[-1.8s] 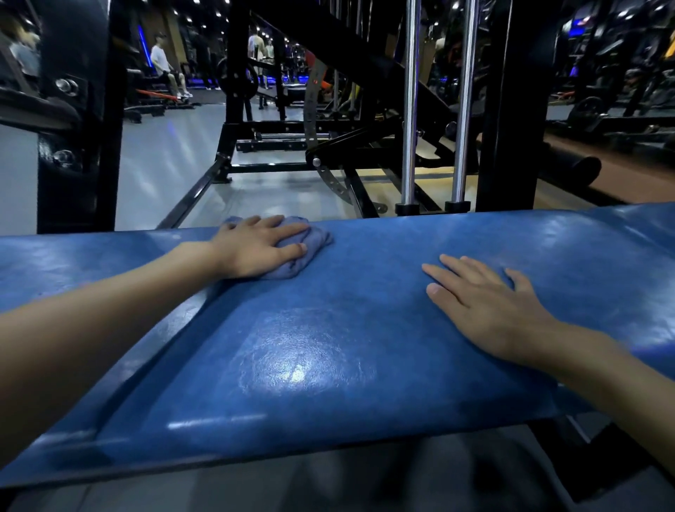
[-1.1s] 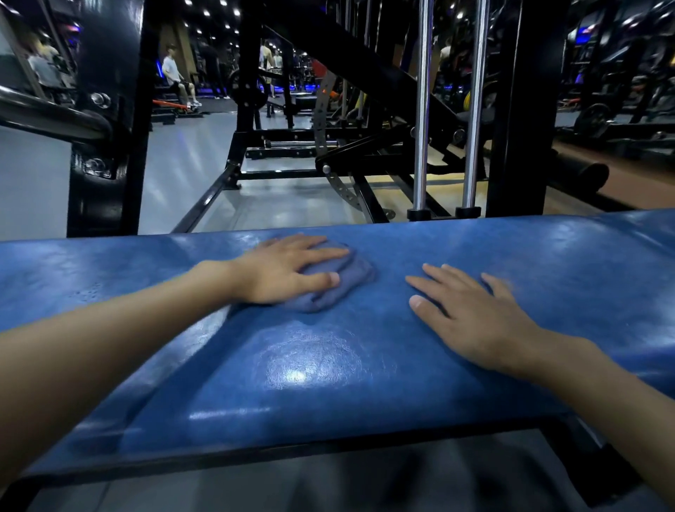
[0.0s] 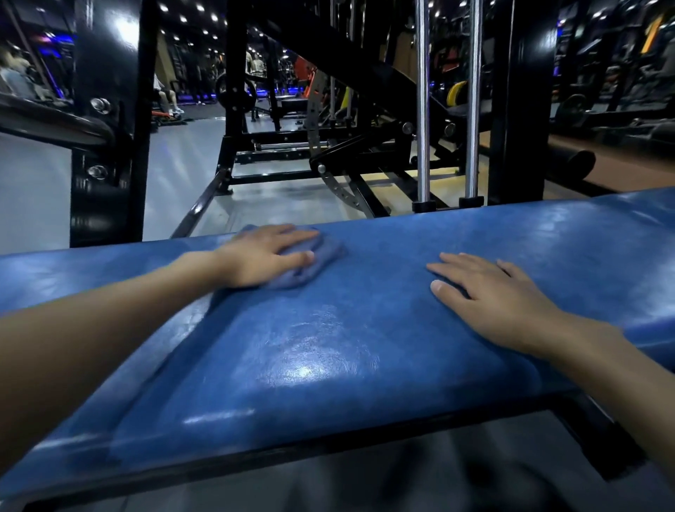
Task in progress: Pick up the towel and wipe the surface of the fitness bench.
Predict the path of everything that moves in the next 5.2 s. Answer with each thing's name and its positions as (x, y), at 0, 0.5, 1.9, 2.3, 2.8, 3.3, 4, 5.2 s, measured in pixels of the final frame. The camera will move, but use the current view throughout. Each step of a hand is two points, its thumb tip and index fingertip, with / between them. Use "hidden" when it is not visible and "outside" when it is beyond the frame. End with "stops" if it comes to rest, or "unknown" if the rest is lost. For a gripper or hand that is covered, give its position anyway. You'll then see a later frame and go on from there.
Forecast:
blue-purple towel: (289, 257) (344, 318) (304, 304) (234, 251) (303, 344) (215, 253) (251, 322) (141, 271)
left hand: (311, 255)/(316, 231) (358, 326)/(378, 283) (313, 308)/(337, 269) (256, 247)/(259, 228) (311, 359)/(349, 309) (230, 246)/(241, 227) (253, 331)/(294, 288) (152, 269)/(185, 241)
right hand: (437, 278)/(426, 260) (433, 279)/(425, 259) (384, 281)/(382, 260) (375, 289)/(375, 264) (378, 286)/(376, 263) (333, 291)/(332, 268) (334, 286)/(333, 270) (282, 294)/(292, 269)

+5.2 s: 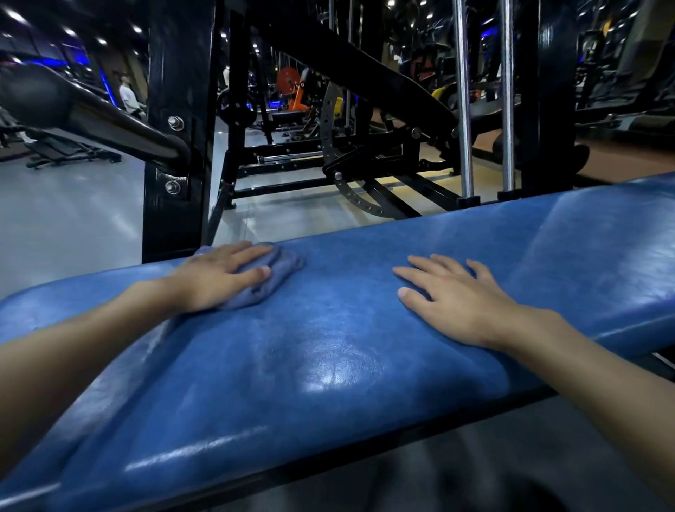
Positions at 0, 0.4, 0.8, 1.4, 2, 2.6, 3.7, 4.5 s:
blue-purple towel: (247, 276) (334, 327) (281, 297) (319, 363) (176, 273) (259, 361) (198, 363) (165, 402)
left hand: (269, 271)/(274, 246) (345, 340)/(368, 291) (293, 297)/(313, 264) (326, 387)/(358, 323) (196, 263)/(206, 242) (254, 383)/(299, 323) (205, 374)/(242, 316) (164, 427)/(218, 352)
right hand: (403, 284)/(395, 262) (405, 282)/(392, 262) (375, 283)/(367, 265) (375, 283)/(367, 264) (328, 297)/(325, 273) (332, 295)/(326, 274) (332, 294)/(330, 272) (274, 305)/(270, 286)

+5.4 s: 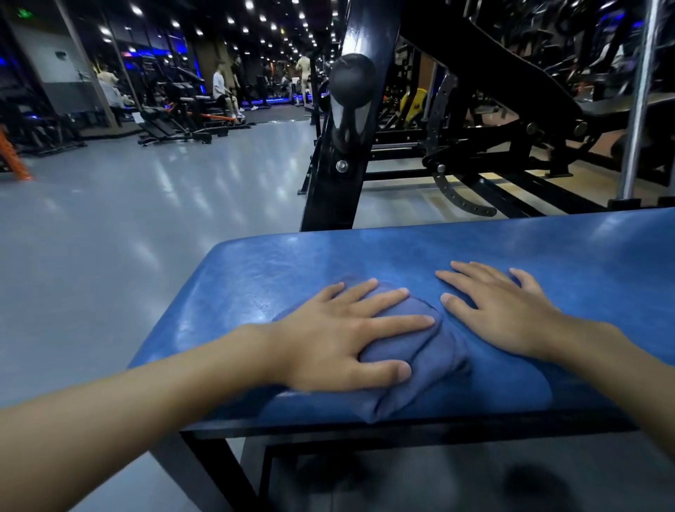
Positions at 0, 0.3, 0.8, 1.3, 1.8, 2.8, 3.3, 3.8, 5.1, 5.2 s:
blue-purple towel: (388, 349) (280, 272) (334, 341) (227, 308) (211, 377) (370, 371) (381, 371) (403, 370) (519, 368) (573, 368)
left hand: (402, 372)/(430, 314) (300, 274)/(309, 246) (354, 361)/(372, 306) (243, 315)/(251, 274) (199, 417)/(230, 327) (371, 419)/(387, 332) (346, 377)/(362, 304) (309, 379)/(330, 317) (427, 391)/(439, 335) (449, 395)/(449, 334)
right hand: (445, 292)/(436, 269) (401, 291)/(392, 270) (402, 290)/(393, 269) (371, 311)/(366, 285) (385, 326)/(378, 293) (458, 320)/(440, 300) (420, 341)/(417, 310) (367, 384)/(391, 339) (486, 364)/(515, 340) (544, 358)/(563, 339)

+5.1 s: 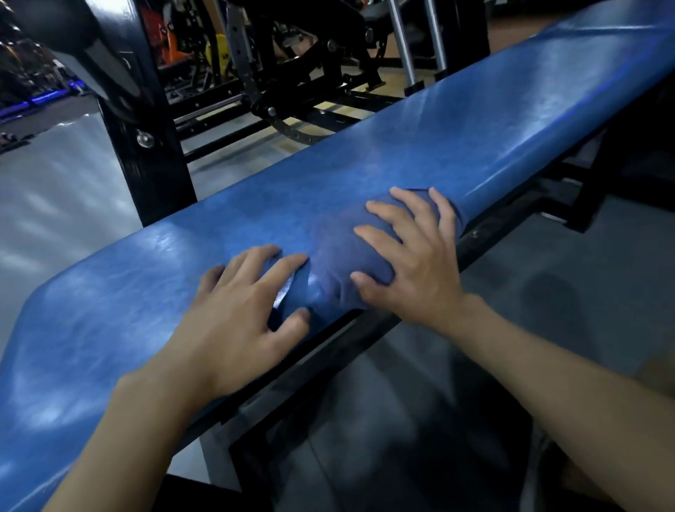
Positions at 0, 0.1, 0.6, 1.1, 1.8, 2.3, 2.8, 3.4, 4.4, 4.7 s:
blue-purple towel: (374, 249) (408, 229) (421, 215) (467, 186) (505, 154) (534, 136) (574, 114) (618, 89) (655, 46) (649, 51)
left hand: (305, 307)/(303, 257) (323, 299)/(311, 252) (360, 278)/(340, 228) (437, 224)/(401, 197) (475, 203)/(421, 180) (513, 181)/(465, 156) (558, 154)/(510, 135) (602, 120)/(546, 109) (659, 75)/(604, 73) (618, 46)/(592, 57)
right hand: (348, 259)/(366, 230) (385, 231)/(397, 211) (407, 219)/(409, 202) (459, 185)/(452, 173) (476, 184)/(475, 160) (505, 152)/(507, 137) (548, 121)/(549, 111) (602, 87)/(597, 79) (642, 6)/(623, 13) (640, 37)/(631, 40)

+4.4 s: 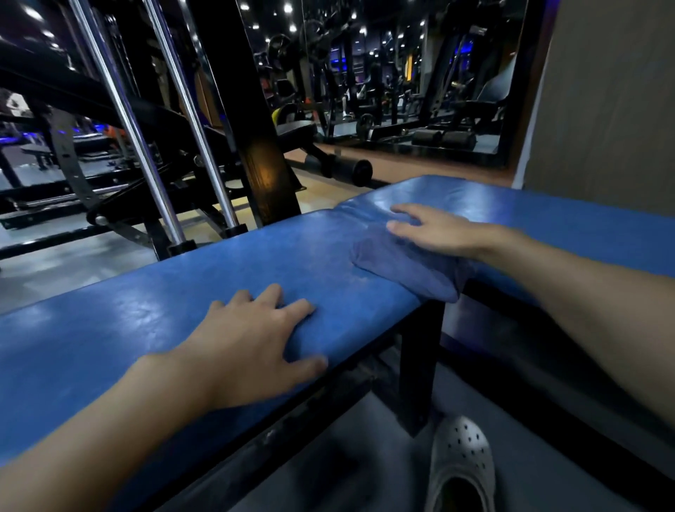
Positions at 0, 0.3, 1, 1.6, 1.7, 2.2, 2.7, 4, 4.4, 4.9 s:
blue-purple towel: (411, 263) (414, 263) (305, 217) (289, 224) (273, 233) (273, 233) (274, 236) (206, 258) (222, 254) (147, 279)
left hand: (330, 358)/(317, 308) (328, 277)/(320, 274) (248, 241)/(246, 238) (239, 240)/(231, 237) (240, 241)/(228, 236) (224, 249)/(214, 240) (288, 201)/(282, 210) (244, 238)/(238, 227) (257, 232)/(250, 225) (188, 253)/(187, 244)
right hand: (380, 221)/(385, 215) (389, 252)/(408, 239) (294, 213)/(288, 206) (257, 214)/(271, 230) (245, 222)/(253, 232) (244, 226)/(252, 232) (299, 222)/(306, 200) (265, 239)/(264, 224) (262, 240)/(264, 225) (225, 258)/(236, 239)

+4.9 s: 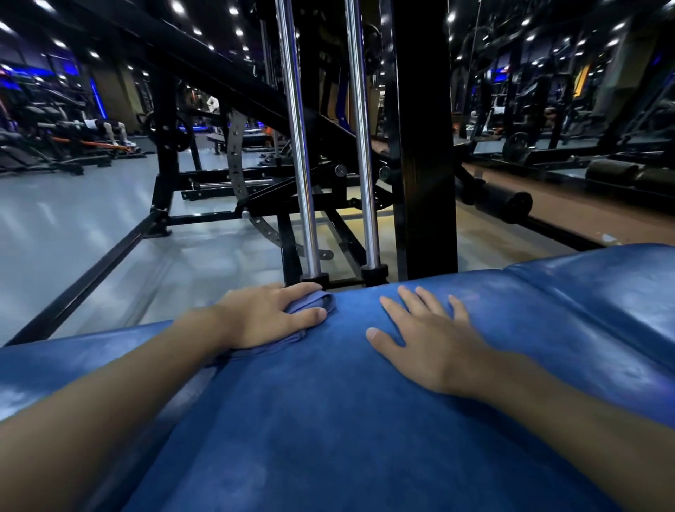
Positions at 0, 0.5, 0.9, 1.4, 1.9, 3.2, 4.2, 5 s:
blue-purple towel: (276, 324) (322, 311) (254, 324) (258, 322) (182, 337) (108, 349) outside outside
left hand: (328, 310)/(325, 286) (366, 295)/(363, 277) (302, 307)/(306, 292) (299, 304)/(301, 295) (225, 319)/(238, 303) (158, 333)/(178, 312) (17, 366)/(87, 323) outside
right hand: (369, 327)/(382, 293) (369, 328)/(380, 293) (295, 343)/(313, 303) (292, 344)/(312, 302) (235, 348)/(270, 305) (167, 363)/(210, 316) (86, 379)/(134, 328) (75, 380)/(141, 325)

